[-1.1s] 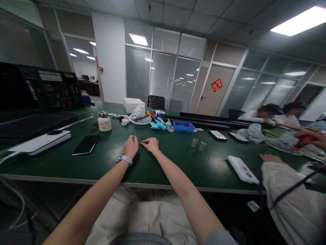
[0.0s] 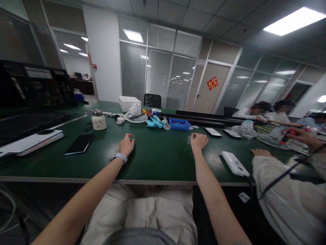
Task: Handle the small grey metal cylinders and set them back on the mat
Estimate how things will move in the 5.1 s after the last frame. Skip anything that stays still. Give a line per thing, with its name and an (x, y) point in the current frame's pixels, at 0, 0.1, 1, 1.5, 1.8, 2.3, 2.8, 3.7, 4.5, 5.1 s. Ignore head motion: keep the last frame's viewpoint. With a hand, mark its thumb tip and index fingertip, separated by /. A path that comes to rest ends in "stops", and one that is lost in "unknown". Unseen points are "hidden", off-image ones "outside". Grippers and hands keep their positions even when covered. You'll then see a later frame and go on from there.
grey metal cylinder: hidden hidden (198, 140) (180, 133) (145, 140) (145, 142) (148, 141) (153, 138) (155, 139) (156, 139)
left hand: (134, 139)/(133, 136) (133, 139)/(133, 137) (133, 139)/(134, 139) (134, 139)/(135, 138) (141, 136)/(142, 135) (143, 137)/(143, 137) (139, 141)/(137, 142) (137, 139)/(136, 140) stops
right hand: (194, 135)/(193, 135) (193, 136)/(193, 136) (195, 142)/(201, 137) (175, 133)/(183, 124) (142, 143)/(147, 129) (141, 144)/(145, 132) (144, 145)/(149, 134) (153, 136)/(152, 139) (159, 134)/(155, 137) (159, 134)/(155, 137)

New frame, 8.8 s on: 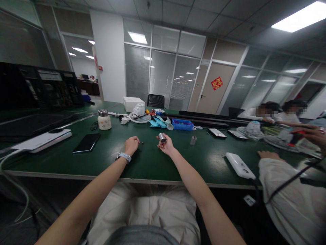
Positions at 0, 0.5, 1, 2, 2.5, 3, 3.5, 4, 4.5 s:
right hand: (164, 134)/(157, 137) (164, 134)/(158, 138) (164, 134)/(158, 138) (164, 133)/(157, 137) (159, 135)/(156, 135) (155, 136)/(156, 137) (153, 142)/(156, 135) (152, 142)/(154, 136) (154, 139)/(157, 133)

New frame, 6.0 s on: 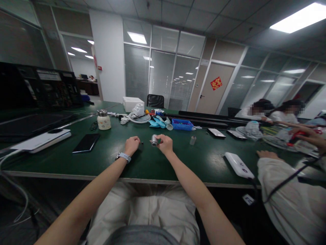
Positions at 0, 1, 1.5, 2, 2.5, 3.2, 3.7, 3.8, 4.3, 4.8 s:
grey metal cylinder: (154, 140) (157, 140) (159, 138) (159, 138) (169, 136) (203, 145) stops
tiny dark metal piece: (142, 143) (142, 143) (142, 143) (142, 143) (142, 143) (142, 143) (142, 143) (142, 143) (145, 141) (207, 139)
right hand: (154, 141)/(156, 138) (152, 141)/(158, 140) (153, 139)/(160, 139) (153, 140)/(162, 139) (164, 137)/(170, 135) (198, 147)/(203, 147) (158, 145)/(160, 141) (148, 145)/(151, 141) (145, 139)/(146, 139) (209, 139)/(209, 139)

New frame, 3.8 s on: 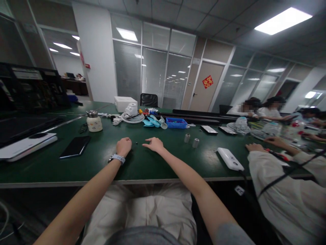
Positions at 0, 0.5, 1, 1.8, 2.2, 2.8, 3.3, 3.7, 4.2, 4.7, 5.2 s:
grey metal cylinder: (187, 138) (187, 138) (187, 138) (187, 138) (187, 138) (187, 138) (184, 137) (144, 140) (148, 143) stops
tiny dark metal piece: (137, 143) (139, 141) (200, 137) (196, 139) hidden hidden hidden hidden hidden hidden hidden
left hand: (129, 143)/(132, 144) (129, 143)/(132, 144) (130, 143)/(132, 144) (130, 143)/(133, 144) (130, 143)/(133, 144) (130, 143)/(133, 144) (130, 143)/(133, 145) (135, 139)/(137, 141) (144, 140)/(145, 138) stops
right hand: (143, 145)/(146, 142) (139, 139)/(141, 140) (202, 136)/(203, 137) (197, 138)/(198, 140) (199, 138)/(199, 140) (196, 134)/(196, 134) (182, 136)/(184, 134) (140, 140)/(142, 135) (143, 144)/(146, 135) (142, 146)/(144, 136) (140, 149)/(143, 145)

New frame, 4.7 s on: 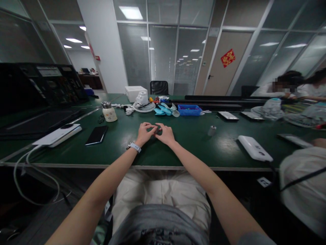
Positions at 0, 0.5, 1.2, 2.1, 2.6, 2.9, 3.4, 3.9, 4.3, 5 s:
grey metal cylinder: (158, 131) (159, 133) (157, 131) (160, 128) (166, 126) (171, 125) (187, 122) (199, 125) (200, 126) (201, 127)
left hand: (156, 128)/(156, 127) (156, 127)/(155, 126) (149, 130)/(146, 131) (142, 127)/(143, 128) (143, 127)/(144, 128) (143, 127)/(144, 129) (143, 127)/(144, 129) (144, 127)/(144, 129) (144, 127)/(144, 129) (140, 127)/(138, 126)
right hand: (154, 134)/(156, 124) (153, 137)/(156, 133) (153, 137)/(157, 133) (156, 132)/(159, 129) (163, 128)/(165, 127) (167, 126)/(170, 127) (183, 124)/(187, 123) (197, 126)/(202, 124) (195, 123)/(202, 116) (145, 136)/(145, 132)

